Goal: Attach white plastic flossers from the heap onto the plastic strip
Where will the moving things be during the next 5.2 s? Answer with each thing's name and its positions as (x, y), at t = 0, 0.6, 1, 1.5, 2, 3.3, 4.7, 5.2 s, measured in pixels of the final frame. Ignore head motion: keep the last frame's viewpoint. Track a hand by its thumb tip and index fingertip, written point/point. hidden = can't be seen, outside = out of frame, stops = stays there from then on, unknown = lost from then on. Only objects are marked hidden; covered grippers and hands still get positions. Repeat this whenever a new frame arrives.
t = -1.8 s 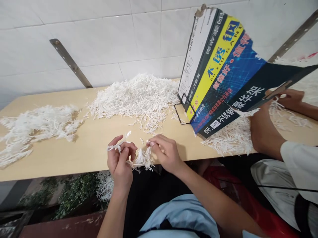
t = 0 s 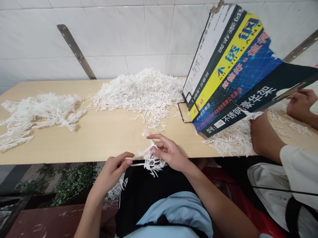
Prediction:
white branched plastic strip with flossers: (150, 159) (152, 162) (157, 167) (155, 142) (151, 139) (140, 135) (147, 142) (149, 141)
left hand: (132, 159)/(135, 162) (127, 156)/(135, 141) (145, 161)/(153, 147) (146, 140)/(149, 135) (144, 142)/(146, 141) (138, 133)/(141, 136) (148, 137)/(143, 149) (150, 137)/(146, 145)
right hand: (152, 151)/(148, 139) (149, 161)/(143, 152) (157, 163)/(144, 156) (153, 133)/(154, 135) (158, 133)/(152, 132) (153, 116)/(149, 116) (157, 113)/(156, 117) (152, 121)/(151, 125)

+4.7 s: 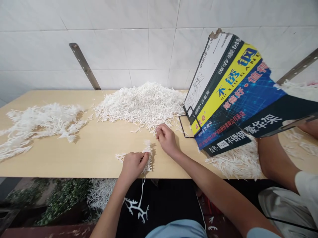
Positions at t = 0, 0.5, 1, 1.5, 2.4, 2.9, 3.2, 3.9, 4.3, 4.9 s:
white branched plastic strip with flossers: (146, 157) (148, 156) (150, 158) (150, 156) (152, 153) (151, 157) (150, 161) (142, 153) (146, 157) (145, 155)
left hand: (147, 152)/(142, 166) (149, 152)/(146, 160) (149, 152)/(146, 158) (149, 150)/(146, 159) (150, 151)/(146, 161) (149, 151)/(146, 159) (149, 152)/(146, 162) (139, 145)/(140, 149) (145, 149)/(146, 153) (143, 148)/(144, 153)
right hand: (157, 127)/(156, 132) (152, 135)/(151, 139) (148, 145)/(143, 139) (151, 139)/(150, 145) (155, 133)/(155, 138) (150, 139)/(148, 141) (169, 121)/(168, 129) (154, 152)/(160, 159) (149, 145)/(140, 139) (149, 144)/(152, 150)

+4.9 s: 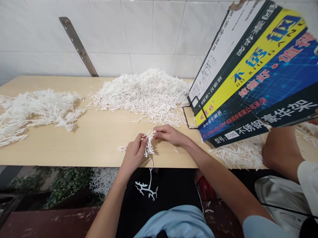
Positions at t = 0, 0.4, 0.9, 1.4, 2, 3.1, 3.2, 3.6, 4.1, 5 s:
white branched plastic strip with flossers: (148, 146) (146, 154) (149, 147) (149, 147) (148, 148) (148, 143) (148, 143) (150, 144) (149, 146) (137, 141)
left hand: (146, 139)/(146, 144) (147, 143)/(146, 149) (147, 138)/(146, 141) (146, 137)/(146, 140) (146, 138)/(146, 141) (148, 140)/(146, 137) (148, 140)/(145, 135) (150, 140)/(147, 138) (145, 145)/(150, 143) (138, 137)/(137, 133)
right hand: (153, 135)/(155, 141) (163, 118)/(164, 127) (153, 125)/(158, 133) (165, 124)/(156, 120) (150, 141)/(156, 144) (154, 127)/(148, 119) (152, 134)/(144, 127) (151, 139)/(151, 141) (157, 131)/(155, 135) (156, 131)/(154, 130)

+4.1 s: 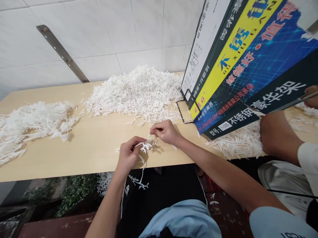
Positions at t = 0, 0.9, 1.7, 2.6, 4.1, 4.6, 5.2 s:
white branched plastic strip with flossers: (145, 145) (132, 142) (139, 149) (144, 142) (135, 141) (136, 142) (139, 147)
left hand: (141, 145)/(145, 142) (132, 138)/(131, 134) (140, 144)/(140, 147) (144, 141)/(141, 136) (138, 137)/(135, 137) (140, 139)/(142, 143) (140, 145)/(146, 139)
right hand: (151, 130)/(150, 133) (150, 129)/(148, 129) (154, 121)/(156, 128) (148, 142)/(145, 140) (142, 139)/(141, 135) (143, 139)/(146, 141) (139, 152)/(131, 142)

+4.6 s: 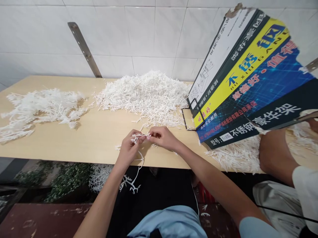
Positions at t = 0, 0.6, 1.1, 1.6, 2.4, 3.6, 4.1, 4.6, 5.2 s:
white branched plastic strip with flossers: (139, 140) (142, 145) (140, 144) (139, 143) (125, 140) (137, 144) (129, 148) (126, 160) (113, 196)
left hand: (144, 138)/(145, 142) (145, 143)/(150, 139) (146, 142)/(151, 141) (141, 137)/(144, 140) (131, 130)/(129, 136) (137, 133)/(141, 136) (127, 141)/(136, 142) (127, 155)/(134, 158) (107, 182)/(108, 172)
right hand: (146, 138)/(149, 141) (142, 150)/(135, 139) (141, 149)/(138, 150) (142, 147)/(147, 154) (149, 153)/(157, 159) (161, 131)/(163, 137) (134, 158)/(132, 155) (133, 168)/(136, 177) (166, 151)/(171, 143)

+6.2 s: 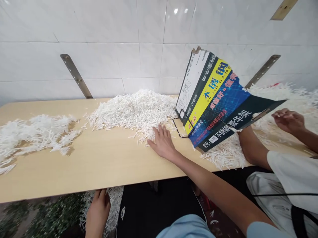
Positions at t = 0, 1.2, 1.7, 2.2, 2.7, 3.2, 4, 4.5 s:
handful of white plastic flossers: hidden (144, 135) (130, 138) (125, 131) (124, 91) hidden hidden hidden
left hand: (105, 193)/(109, 185) (140, 132)/(134, 121) (119, 126)/(122, 122) (116, 129)/(121, 126) (117, 129)/(121, 126) (111, 133)/(116, 126) (97, 141)/(104, 131) (95, 132)/(100, 131)
right hand: (149, 140)/(154, 127) (145, 142)/(150, 125) (128, 143)/(125, 133) (130, 131)/(126, 127) (124, 94)/(123, 88) (123, 84)/(125, 89) (131, 128)/(125, 130) (134, 138)/(131, 142)

